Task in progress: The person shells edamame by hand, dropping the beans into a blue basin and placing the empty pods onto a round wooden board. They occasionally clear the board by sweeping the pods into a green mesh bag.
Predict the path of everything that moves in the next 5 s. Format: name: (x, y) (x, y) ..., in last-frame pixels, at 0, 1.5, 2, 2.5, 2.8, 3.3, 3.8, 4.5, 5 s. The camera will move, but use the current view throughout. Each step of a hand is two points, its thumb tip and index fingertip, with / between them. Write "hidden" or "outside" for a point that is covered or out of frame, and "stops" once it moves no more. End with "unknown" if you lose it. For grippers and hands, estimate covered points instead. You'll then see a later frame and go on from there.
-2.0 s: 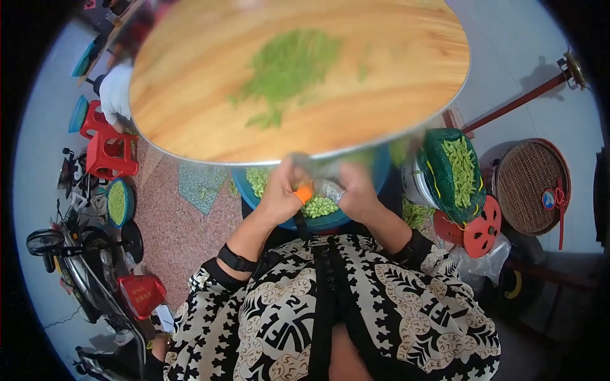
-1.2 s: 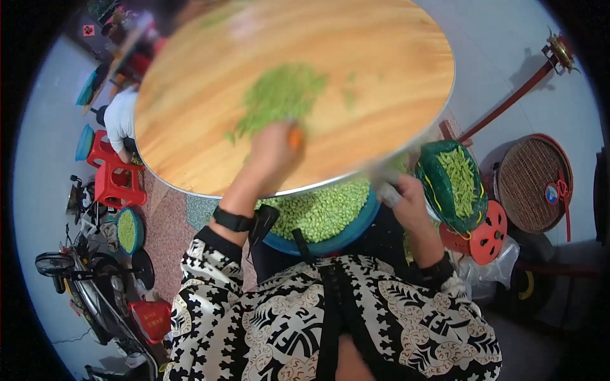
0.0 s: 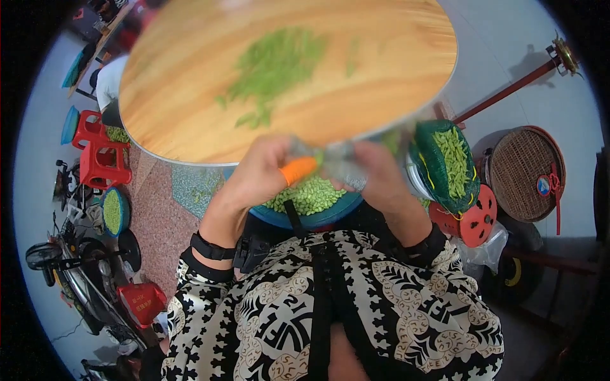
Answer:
green edamame pod: hidden hidden hidden hidden hidden (301, 139) (303, 150) (308, 163) (309, 167)
left hand: (316, 164)/(309, 167) (303, 177)/(302, 165) (310, 165)/(312, 175) (282, 87)/(277, 83) (272, 88)/(272, 83) (292, 141)/(286, 133) (298, 161)/(290, 147) (299, 174)/(299, 163) (297, 166)/(300, 178)
right hand: (332, 171)/(326, 166) (325, 169)/(323, 169) (331, 164)/(326, 163) (425, 186)/(427, 182) (399, 193)/(401, 188) (313, 156)/(307, 154) (311, 162)/(308, 163) (316, 170)/(313, 168) (314, 175)/(313, 170)

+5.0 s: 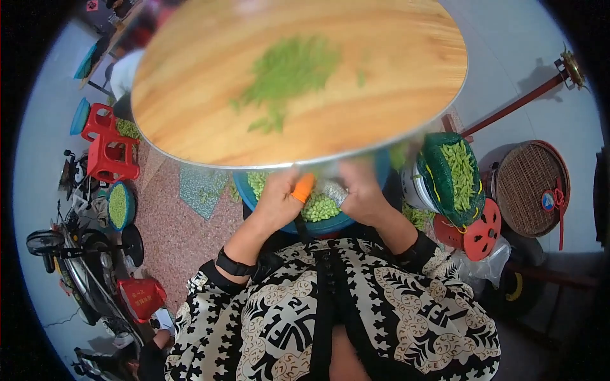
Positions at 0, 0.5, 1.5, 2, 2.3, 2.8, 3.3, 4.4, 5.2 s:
green edamame pod: hidden hidden (316, 142) (319, 152) (318, 162) (312, 168) (313, 165) hidden hidden
left hand: (307, 174)/(310, 185) (293, 127)/(292, 115) (307, 160)/(307, 143) (305, 172)/(301, 163) (308, 169)/(310, 177) (308, 162)/(315, 169) (305, 174)/(309, 164) (310, 124)/(311, 113) (304, 124)/(302, 118)
right hand: (324, 183)/(323, 178) (420, 183)/(421, 176) (335, 160)/(323, 156) (324, 163)/(321, 160) (328, 167)/(325, 165) (324, 175)/(322, 173) (327, 171)/(327, 169) (428, 185)/(429, 177) (333, 136)/(323, 126)

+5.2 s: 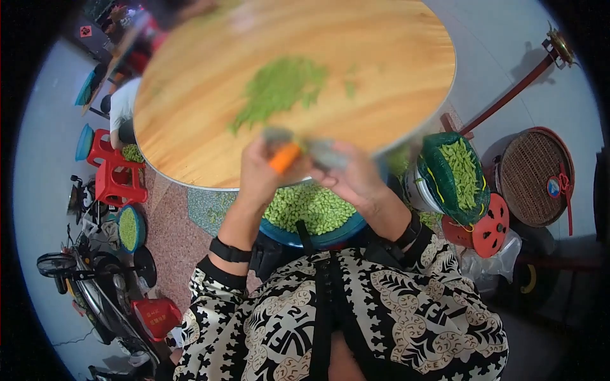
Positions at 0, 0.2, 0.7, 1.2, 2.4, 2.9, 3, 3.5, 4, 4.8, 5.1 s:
green edamame pod: (299, 144) (304, 160) (310, 175) (312, 183) (304, 179) (301, 192) (301, 191) (300, 199) stops
left hand: (293, 144)/(291, 138) (302, 167)/(297, 150) (312, 188)/(308, 177) (309, 198)/(313, 178) (301, 188)/(304, 181) (297, 194)/(309, 188) (297, 192)/(309, 185) (297, 197)/(307, 192) (297, 199)/(305, 193) (297, 202)/(306, 202) (295, 196)/(303, 199)
right hand: (321, 153)/(311, 144) (321, 166)/(314, 159) (332, 183)/(324, 179) (324, 188)/(318, 185) (315, 186)/(307, 176) (308, 189)/(305, 184) (307, 190)/(304, 186) (306, 198)/(300, 193) (308, 202)/(307, 199) stops

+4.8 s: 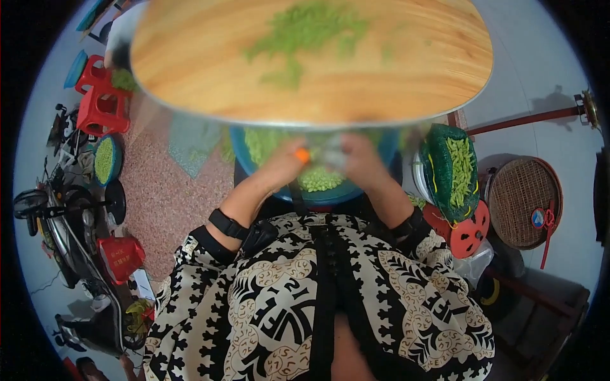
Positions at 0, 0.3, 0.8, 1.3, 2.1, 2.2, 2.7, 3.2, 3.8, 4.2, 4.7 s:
green edamame pod: hidden hidden hidden hidden (314, 110) (314, 111) (322, 118) (322, 119) (315, 127) (315, 136) (309, 147)
left hand: (307, 151)/(317, 153) (306, 144)/(314, 149) (293, 148)/(300, 132) (243, 50)/(240, 49) (302, 119)/(304, 118) (301, 121)/(304, 117) (307, 136)/(299, 124) (301, 133)/(308, 114) (317, 127)/(311, 121) (311, 148)/(305, 142) (303, 143)/(306, 146)
right hand: (321, 153)/(321, 153) (323, 150)/(322, 151) (417, 159)/(420, 155) (394, 154)/(391, 144) (323, 127)/(317, 114) (322, 128)/(317, 116) (329, 130)/(324, 125) (328, 130)/(325, 131) (317, 142)/(314, 136) (317, 153)/(313, 150) (316, 152)/(318, 160)

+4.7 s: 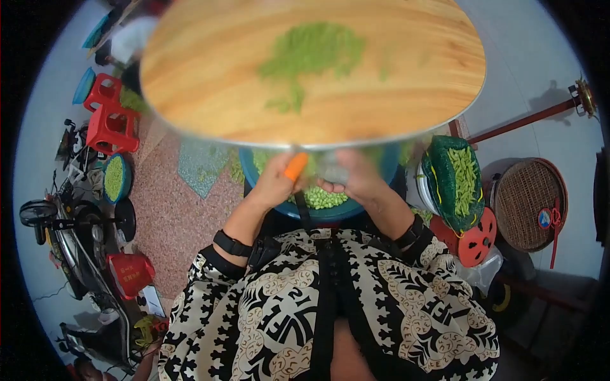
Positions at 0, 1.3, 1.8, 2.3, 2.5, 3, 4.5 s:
green edamame pod: hidden hidden (335, 111) (335, 132) (336, 133) (329, 139) (338, 158)
left hand: (307, 163)/(310, 165) (326, 64)/(321, 59) (323, 114)/(324, 113) (323, 141)/(322, 135) (326, 144)/(323, 140) (319, 151)/(324, 158) (319, 166)/(326, 153)
right hand: (319, 170)/(321, 178) (419, 170)/(418, 161) (360, 137)/(346, 129) (344, 148)/(339, 142) (344, 144)/(340, 141) (336, 153)/(332, 152) (351, 163)/(352, 152)

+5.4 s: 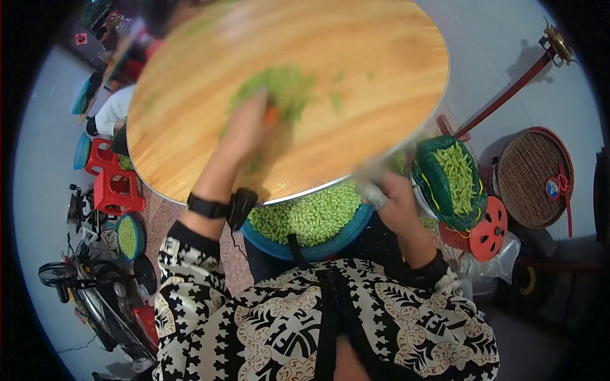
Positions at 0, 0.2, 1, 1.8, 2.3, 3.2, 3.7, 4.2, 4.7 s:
green edamame pod: hidden (294, 157) (284, 199) (283, 203) (288, 211) (288, 215) (296, 212) (294, 208) hidden
left hand: (274, 110)/(268, 103) (284, 166)/(277, 151) (277, 216)/(266, 214) (266, 202)/(281, 214) (278, 202)/(283, 210) (287, 220)/(286, 211) (289, 226)/(288, 217) (292, 215)/(295, 221) (285, 223)/(282, 217)
right hand: (363, 187)/(357, 177) (322, 174)/(310, 170) (302, 213)/(289, 209) (296, 210)/(291, 209) (288, 217)/(284, 214) (300, 225)/(299, 220) (306, 214)/(307, 209) (305, 213)/(299, 211) (369, 195)/(367, 187)

